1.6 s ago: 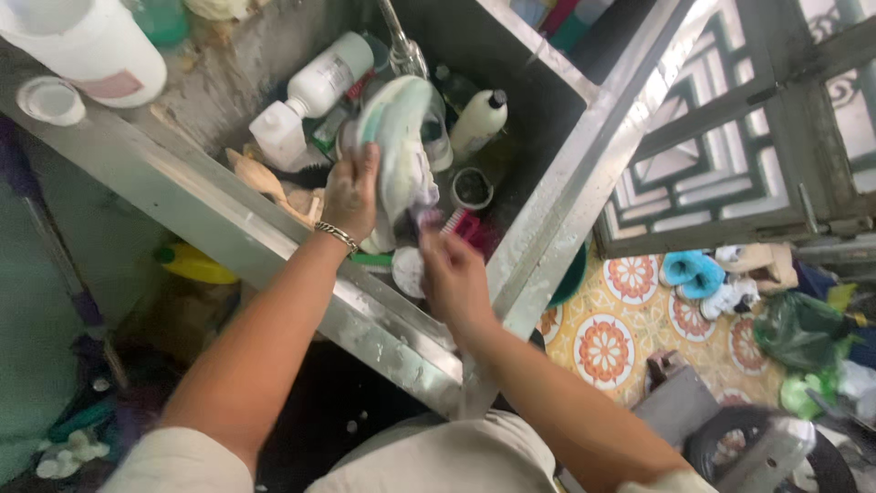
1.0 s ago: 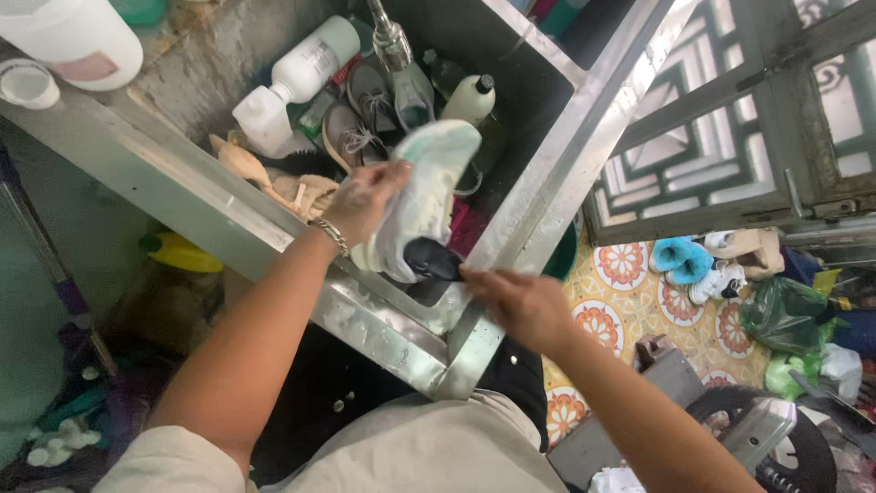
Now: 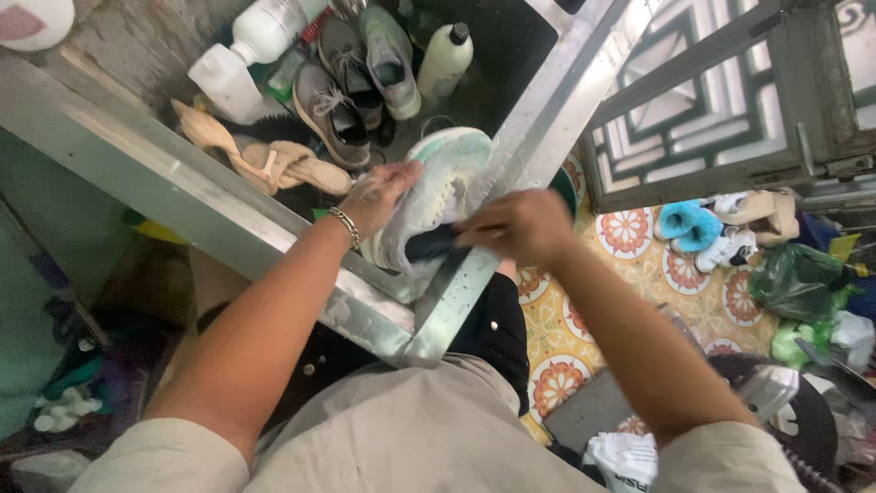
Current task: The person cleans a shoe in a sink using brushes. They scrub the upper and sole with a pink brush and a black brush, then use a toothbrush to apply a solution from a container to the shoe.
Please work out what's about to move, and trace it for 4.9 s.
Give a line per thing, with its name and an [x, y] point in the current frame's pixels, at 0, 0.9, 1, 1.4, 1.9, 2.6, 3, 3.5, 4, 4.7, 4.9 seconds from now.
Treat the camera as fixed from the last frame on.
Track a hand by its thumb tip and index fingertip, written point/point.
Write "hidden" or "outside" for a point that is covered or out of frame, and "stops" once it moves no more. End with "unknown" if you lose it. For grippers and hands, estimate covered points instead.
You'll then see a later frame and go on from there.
white, mint and lilac sneaker: [433, 199] [432, 195] [434, 200] [437, 195] [433, 201] [439, 197] [434, 195] [426, 181] [409, 168] [350, 117] [317, 89]
black scrubbing brush: [438, 242] [446, 235] [430, 246] [415, 251] [410, 280] [408, 276] [408, 289] [454, 325] [491, 262] [500, 151] [435, 117]
left hand: [426, 159]/[414, 169] [421, 162]/[412, 175] [420, 159]/[413, 169] [419, 165]/[416, 190] [422, 164]/[424, 174] [423, 160]/[415, 164] [413, 173]/[420, 162] [404, 144]/[407, 148] [380, 133]/[402, 133] [325, 105]/[318, 105] [276, 60]/[280, 74]
right hand: [463, 229]/[469, 222] [479, 243]/[485, 240] [466, 240]/[474, 237] [447, 267]/[451, 260] [440, 315]/[434, 301] [438, 327]/[428, 299] [442, 343]/[433, 315] [489, 359]/[480, 336] [511, 299]/[511, 279] [516, 194]/[515, 203] [464, 160]/[462, 134]

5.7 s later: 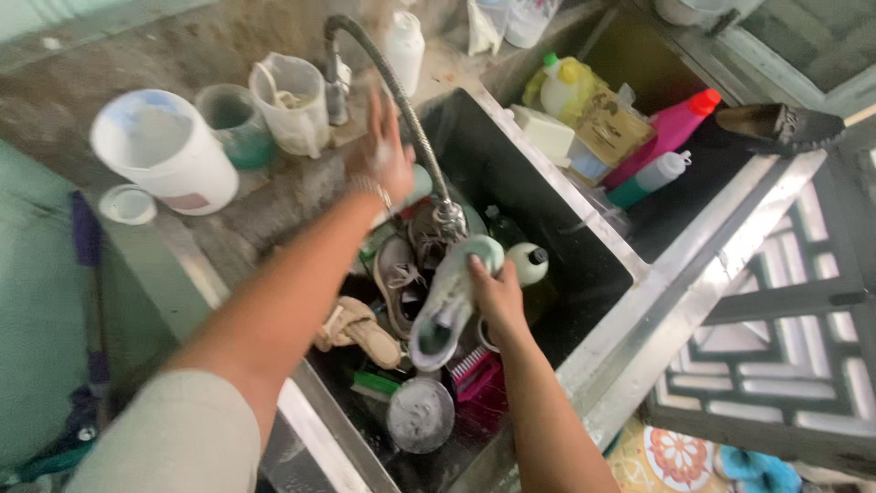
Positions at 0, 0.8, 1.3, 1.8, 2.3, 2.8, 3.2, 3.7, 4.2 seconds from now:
white, mint and lilac sneaker: [449, 301] [436, 300] [441, 273] [471, 257] [475, 266] [459, 258] [468, 250] [509, 227] [460, 285]
yellow insole: hidden hidden hidden hidden hidden hidden hidden [400, 280] [382, 297]
left hand: [407, 152]/[382, 102] [415, 336]/[409, 286] [412, 275]/[408, 278] [463, 274]/[468, 267] [475, 267]/[474, 258] [443, 256]/[444, 257] [441, 253]/[440, 257] [375, 289]/[385, 290] [440, 290]/[447, 265]
right hand: [473, 256]/[484, 264] [446, 252]/[452, 256] [445, 261]/[468, 231] [482, 242]/[494, 235] [480, 252]/[482, 249] [473, 241]/[485, 226] [478, 241]/[495, 217] [512, 231]/[534, 205] [478, 261]/[466, 261]

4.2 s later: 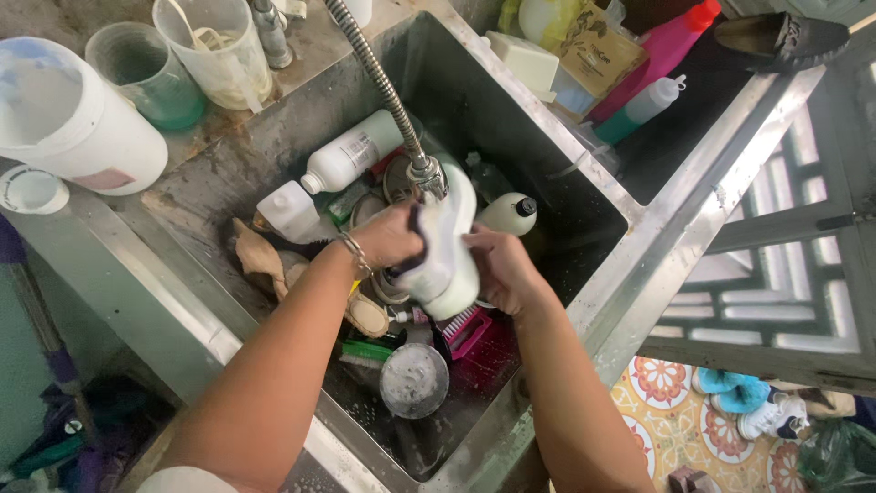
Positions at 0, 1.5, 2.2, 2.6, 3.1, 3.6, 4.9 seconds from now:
white, mint and lilac sneaker: [443, 246] [417, 263] [456, 197] [472, 195] [511, 172] [531, 180] [270, 266]
left hand: [422, 255]/[428, 225] [388, 298]/[414, 296] [412, 241]/[411, 236] [421, 215]/[430, 218] [474, 212]/[455, 181] [356, 48]/[345, 34] [289, 342]/[217, 284]
right hand: [461, 220]/[448, 219] [435, 245]/[431, 224] [485, 187]/[490, 180] [481, 180]/[495, 176] [523, 179]/[562, 151] [540, 208]/[572, 176] [396, 282]/[398, 284]

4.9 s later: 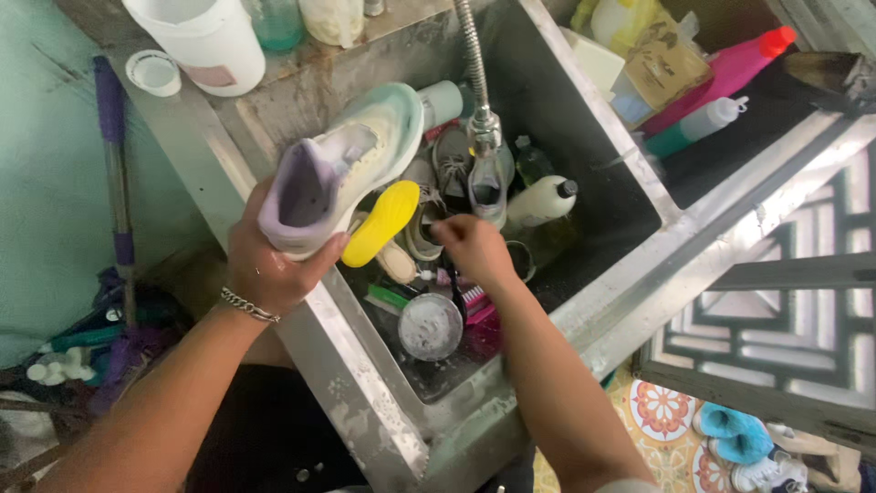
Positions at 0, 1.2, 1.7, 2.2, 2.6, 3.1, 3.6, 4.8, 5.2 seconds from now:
white, mint and lilac sneaker: [342, 164] [331, 159] [327, 151] [312, 150] [288, 143] [267, 138] [278, 146] [388, 340] [360, 239]
blue and pink toothbrush: hidden hidden hidden [423, 209] [469, 89] outside outside [550, 308] [560, 257]
left hand: [344, 236]/[296, 168] [327, 219]/[286, 154] [327, 214]/[285, 148] [313, 212]/[265, 148] [302, 205]/[242, 151] [288, 201]/[226, 142] [288, 204]/[232, 150] [359, 397]/[352, 326] [338, 296]/[326, 227]
right hand: [435, 227]/[435, 232] [395, 229]/[395, 227] [396, 227]/[398, 227] [429, 205]/[427, 194] [509, 92]/[512, 89] outside outside [578, 318]/[583, 329] [586, 267]/[584, 275]

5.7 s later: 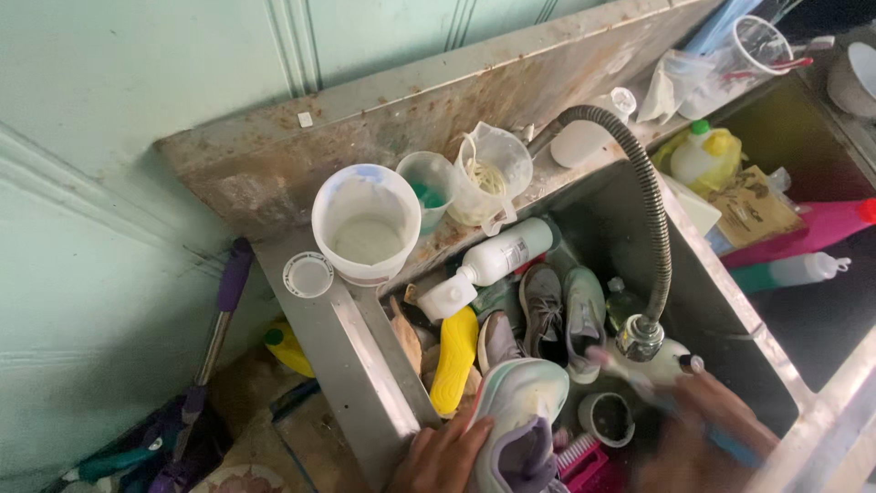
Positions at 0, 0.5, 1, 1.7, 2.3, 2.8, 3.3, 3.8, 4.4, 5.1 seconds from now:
white, mint and lilac sneaker: [520, 425] [512, 414] [511, 400] [457, 323] outside outside outside outside outside outside
blue and pink toothbrush: [668, 403] [456, 216] [459, 232] [466, 229] outside outside outside outside outside outside
left hand: [488, 469]/[490, 423] [471, 444]/[489, 410] [478, 438]/[482, 410] [448, 370]/[434, 301] outside outside outside outside outside outside
right hand: [643, 419]/[637, 423] [448, 224]/[447, 210] [468, 233]/[454, 223] [481, 237]/[460, 200] outside outside outside outside outside outside

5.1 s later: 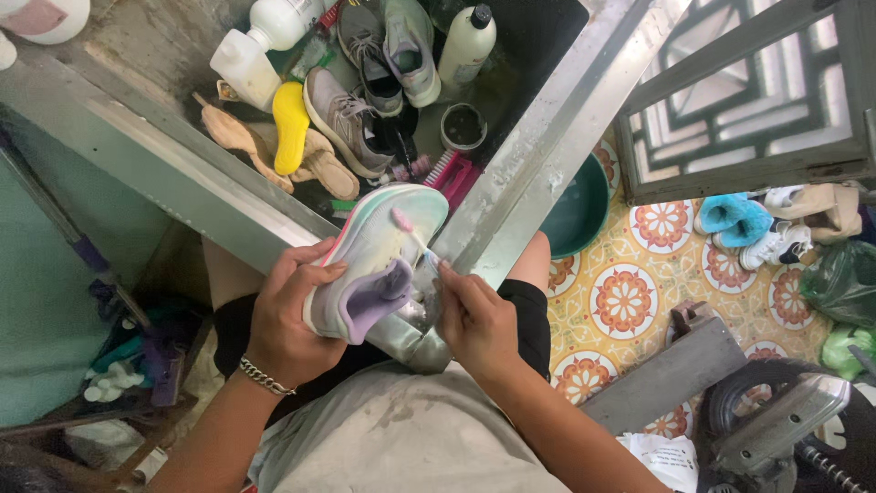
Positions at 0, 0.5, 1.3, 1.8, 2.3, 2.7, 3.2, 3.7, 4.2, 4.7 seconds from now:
white, mint and lilac sneaker: [379, 263] [376, 259] [395, 269] [397, 273] [400, 276] [399, 275] [386, 265] [298, 254] [295, 253] [301, 258]
blue and pink toothbrush: [428, 252] [458, 231] [463, 233] [438, 252] [446, 246] [448, 258] [426, 272] [409, 208] [412, 171] [417, 123]
left hand: [360, 307]/[345, 277] [362, 306]/[339, 276] [369, 314]/[371, 287] [366, 313]/[384, 291] [369, 315]/[390, 293] [366, 315]/[388, 290] [360, 309]/[361, 282] [299, 314]/[230, 286] [293, 318]/[248, 305] [299, 275]/[297, 296]
right hand: [449, 273]/[447, 287] [465, 261]/[464, 262] [465, 259]/[465, 269] [459, 274]/[457, 280] [463, 258]/[466, 274] [464, 279]/[463, 289] [452, 288]/[452, 298] [428, 208]/[423, 204] [426, 194]/[420, 187] [438, 130]/[433, 126]

